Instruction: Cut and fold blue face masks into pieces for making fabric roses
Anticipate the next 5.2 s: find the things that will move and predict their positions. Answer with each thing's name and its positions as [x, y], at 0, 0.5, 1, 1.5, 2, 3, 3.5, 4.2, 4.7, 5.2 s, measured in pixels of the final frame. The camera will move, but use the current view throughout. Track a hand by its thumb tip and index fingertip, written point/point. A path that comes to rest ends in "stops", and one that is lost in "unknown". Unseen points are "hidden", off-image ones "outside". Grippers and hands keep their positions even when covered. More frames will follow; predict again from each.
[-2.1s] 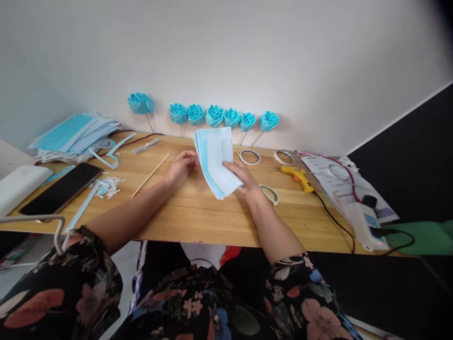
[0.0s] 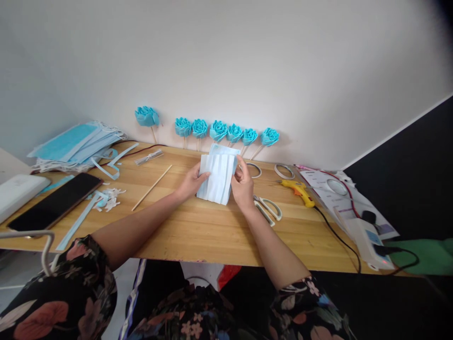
stack of light blue face masks: [220, 170] [220, 169] [221, 166] [222, 163] [217, 164] [221, 162] [222, 162] [225, 161] [232, 156] [239, 152]
cut piece of blue face mask: [215, 178] [214, 177] [217, 177] [215, 179] [214, 177] [218, 174] [220, 172] [223, 172] [230, 167] [234, 164]
left hand: [211, 172]/[211, 164] [210, 171]/[210, 164] [212, 173]/[209, 170] [212, 171]/[210, 175] [203, 163]/[209, 175] [208, 165]/[205, 176] [212, 170]/[206, 176] [206, 164]/[206, 167] [71, 208]/[63, 185] [82, 202]/[60, 179]
right hand: [228, 171]/[234, 157] [222, 174]/[225, 177] [221, 175]/[225, 164] [223, 174]/[223, 182] [220, 178]/[222, 184] [224, 175]/[223, 177] [224, 175]/[224, 177] [223, 174]/[225, 174] [226, 169]/[229, 172] [231, 167]/[233, 167]

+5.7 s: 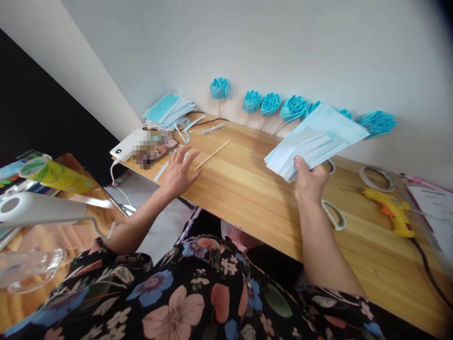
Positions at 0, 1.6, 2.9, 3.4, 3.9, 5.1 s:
stack of light blue face masks: [315, 140] [303, 144] [277, 156] stops
cut piece of blue face mask: [301, 153] [293, 155] [274, 163] stops
left hand: [200, 170]/[200, 154] [274, 148]/[277, 154] [276, 154]/[268, 157] unknown
right hand: [297, 155]/[298, 157] [288, 159]/[290, 158] [288, 159]/[282, 163] [289, 159]/[285, 166] stops

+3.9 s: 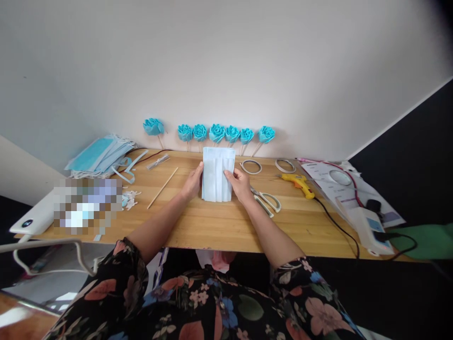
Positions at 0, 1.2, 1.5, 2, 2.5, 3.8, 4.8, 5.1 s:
cut piece of blue face mask: [217, 179] [218, 179] [218, 179] [218, 179] [220, 177] [217, 181] [215, 170] [218, 168]
right hand: [225, 171]/[226, 177] [225, 171]/[227, 177] [226, 171]/[228, 178] [225, 171]/[229, 179] [228, 170]/[232, 178] [227, 170]/[231, 155] [230, 168]/[229, 169] [231, 167]/[231, 167]

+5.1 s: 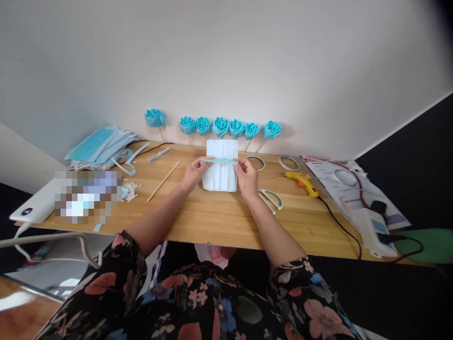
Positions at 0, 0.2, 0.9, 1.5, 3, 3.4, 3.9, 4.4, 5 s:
stack of light blue face masks: [221, 166] [221, 166] [221, 166] [217, 161] [221, 157] [223, 155] [223, 155] [218, 159] [217, 159]
cut piece of blue face mask: [220, 162] [220, 172] [217, 172] stops
left hand: [212, 163]/[213, 161] [216, 168]/[216, 161] [213, 166]/[212, 163] [216, 169]/[212, 170] [216, 167]/[211, 168] [214, 164]/[209, 164] [215, 165]/[209, 164] [215, 166]/[211, 145] [215, 164]/[209, 148]
right hand: [234, 163]/[234, 162] [235, 161]/[235, 162] [232, 165]/[234, 165] [236, 160]/[232, 157] [230, 165]/[231, 159] [230, 164]/[233, 158] [230, 164]/[232, 157] [226, 167]/[228, 157] [227, 165]/[226, 158]

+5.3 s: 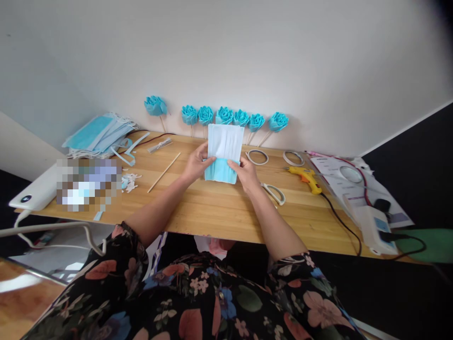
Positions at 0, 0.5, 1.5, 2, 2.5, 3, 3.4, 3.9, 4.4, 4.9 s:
white-handled scissors: [270, 193] [270, 193] [270, 193] [270, 193] [265, 192] [282, 189] stops
left hand: [219, 157]/[213, 141] [219, 159]/[218, 149] [218, 159]/[217, 155] [215, 158]/[211, 154] [215, 160]/[212, 156] [219, 162]/[217, 159] [220, 161]/[218, 161] [216, 154]/[216, 159] [219, 159]/[217, 161] [220, 161]/[218, 164]
right hand: [228, 161]/[228, 160] [231, 159]/[234, 166] [231, 159]/[233, 166] [248, 151]/[244, 149] [266, 199]/[267, 187] [243, 168]/[240, 160] [228, 166]/[236, 175] [230, 165]/[239, 175] [228, 166]/[226, 165] [228, 166]/[231, 174]

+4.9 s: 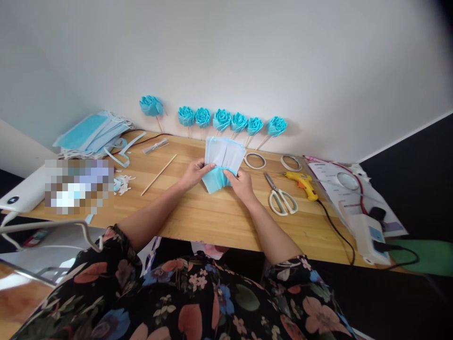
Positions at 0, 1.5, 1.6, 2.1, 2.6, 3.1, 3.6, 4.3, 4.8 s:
stack of light blue face masks: [224, 160] [228, 162] [228, 162] [226, 163] [223, 158] [211, 153] [218, 157] [222, 157] [223, 159]
cut piece of blue face mask: [216, 179] [218, 181] [218, 181] [217, 181] [218, 179] [231, 172] [257, 178] stops
right hand: [224, 170]/[228, 178] [223, 172]/[223, 173] [223, 172]/[223, 174] [222, 172]/[223, 174] [224, 170]/[230, 178] [241, 161]/[237, 159] [229, 169]/[227, 159] [224, 173]/[223, 169] [225, 171]/[230, 178]

